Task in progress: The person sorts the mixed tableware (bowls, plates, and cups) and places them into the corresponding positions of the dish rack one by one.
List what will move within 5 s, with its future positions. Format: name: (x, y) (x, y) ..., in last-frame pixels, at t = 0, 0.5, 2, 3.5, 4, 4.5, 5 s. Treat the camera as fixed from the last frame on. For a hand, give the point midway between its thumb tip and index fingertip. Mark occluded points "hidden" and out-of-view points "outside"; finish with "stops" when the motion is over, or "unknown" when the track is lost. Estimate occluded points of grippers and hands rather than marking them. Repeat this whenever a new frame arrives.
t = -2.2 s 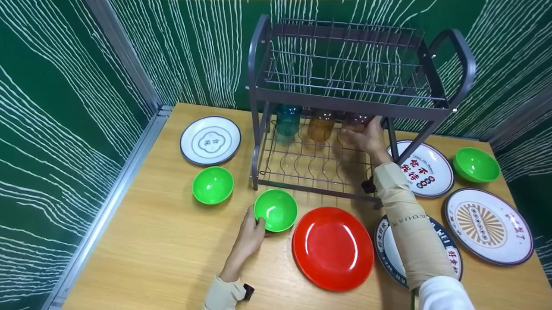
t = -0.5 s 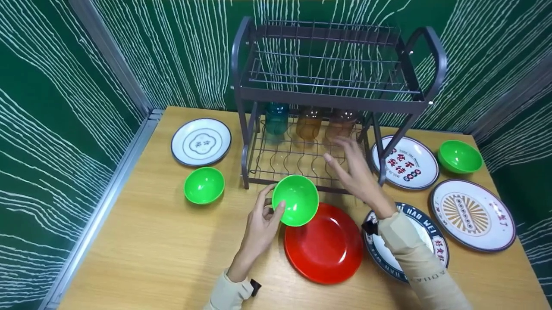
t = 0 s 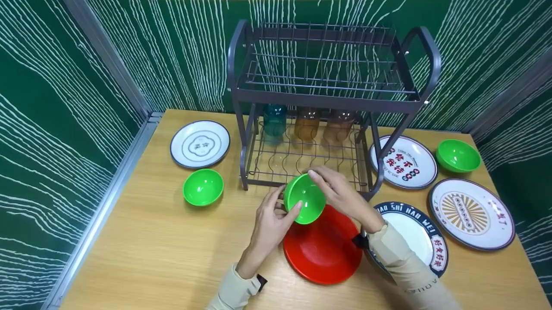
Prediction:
green plastic bowl: (304, 199) (301, 196) (295, 184) (272, 150) (267, 149) (263, 151) (263, 152)
left hand: (305, 193) (309, 196) (305, 191) (212, 188) (201, 196) (205, 195) (209, 196)
right hand: (319, 175) (321, 178) (309, 176) (283, 145) (279, 143) (274, 146) (270, 148)

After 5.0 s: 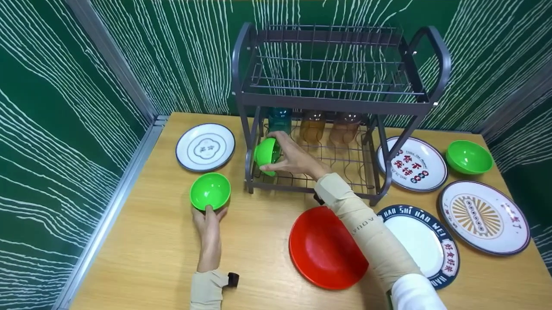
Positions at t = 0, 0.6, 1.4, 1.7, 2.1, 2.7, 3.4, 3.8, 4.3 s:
green plastic bowl: (210, 191) (210, 190) (212, 184) (214, 182) (225, 180) (242, 178) (270, 176) (282, 178) (294, 180)
left hand: (214, 199) (214, 199) (213, 192) (213, 190) (224, 187) (238, 185) (267, 182) (280, 185) (295, 187)
right hand: (275, 151) (272, 149) (279, 148) (282, 150) (287, 152) (299, 154) (308, 162) (312, 166) (315, 172)

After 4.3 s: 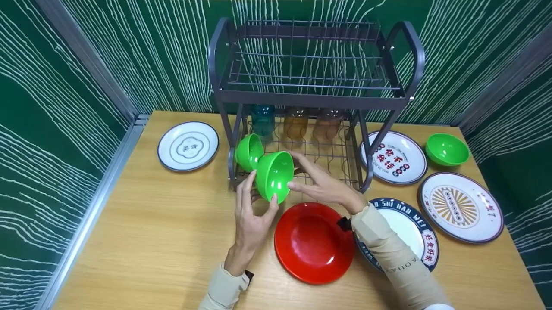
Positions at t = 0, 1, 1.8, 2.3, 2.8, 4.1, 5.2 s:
green plastic bowl: (275, 177) (286, 175) (287, 171) (284, 166) (279, 157) (267, 154) (263, 154)
left hand: (277, 184) (298, 188) (296, 183) (291, 180) (279, 179) (274, 199) (285, 209)
right hand: (297, 168) (304, 166) (301, 163) (300, 159) (296, 151) (282, 150) (274, 148)

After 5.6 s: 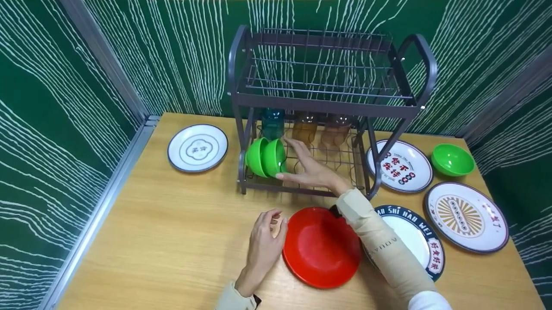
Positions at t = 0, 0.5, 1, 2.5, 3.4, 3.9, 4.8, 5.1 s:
red plate: (322, 247) (322, 247) (322, 247) (312, 242) (324, 228) (336, 222) (364, 208) (374, 200)
left hand: (295, 214) (295, 220) (299, 231) (292, 218) (298, 204) (306, 197) (249, 160) (252, 163)
right hand: (293, 155) (313, 176) (331, 201) (352, 207) (365, 211) (380, 206) (413, 198) (430, 191)

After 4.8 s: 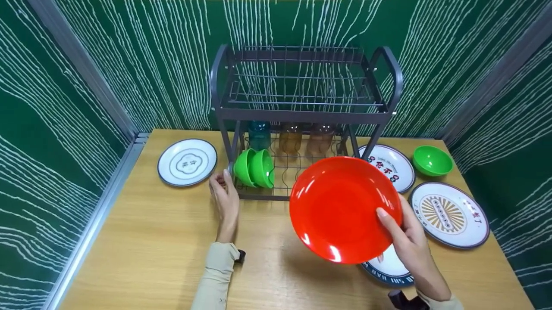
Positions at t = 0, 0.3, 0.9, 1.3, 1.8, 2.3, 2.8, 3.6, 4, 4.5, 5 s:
red plate: (346, 210) (354, 202) (390, 159) (415, 113) (437, 66) (439, 36) (416, 29) (377, 40) (375, 43) stops
right hand: (391, 198) (404, 190) (447, 159) (475, 114) (496, 65) (493, 39) (456, 24) (400, 22) (406, 25) (402, 26) (401, 34)

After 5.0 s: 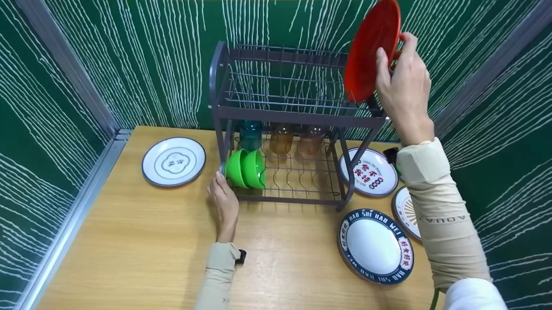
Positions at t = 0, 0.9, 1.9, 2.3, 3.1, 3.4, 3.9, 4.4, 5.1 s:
small white plate with blue emblem: (173, 162) (173, 162) (173, 162) (173, 162) (173, 162) (173, 162) (176, 161) (176, 163) (160, 171)
left hand: (234, 176) (233, 178) (230, 177) (213, 176) (157, 176) (158, 181) (167, 177) (159, 172) (136, 186)
right hand: (398, 42) (411, 66) (405, 136) (397, 165) (384, 204) (376, 214) (362, 222) (352, 226) (339, 228)

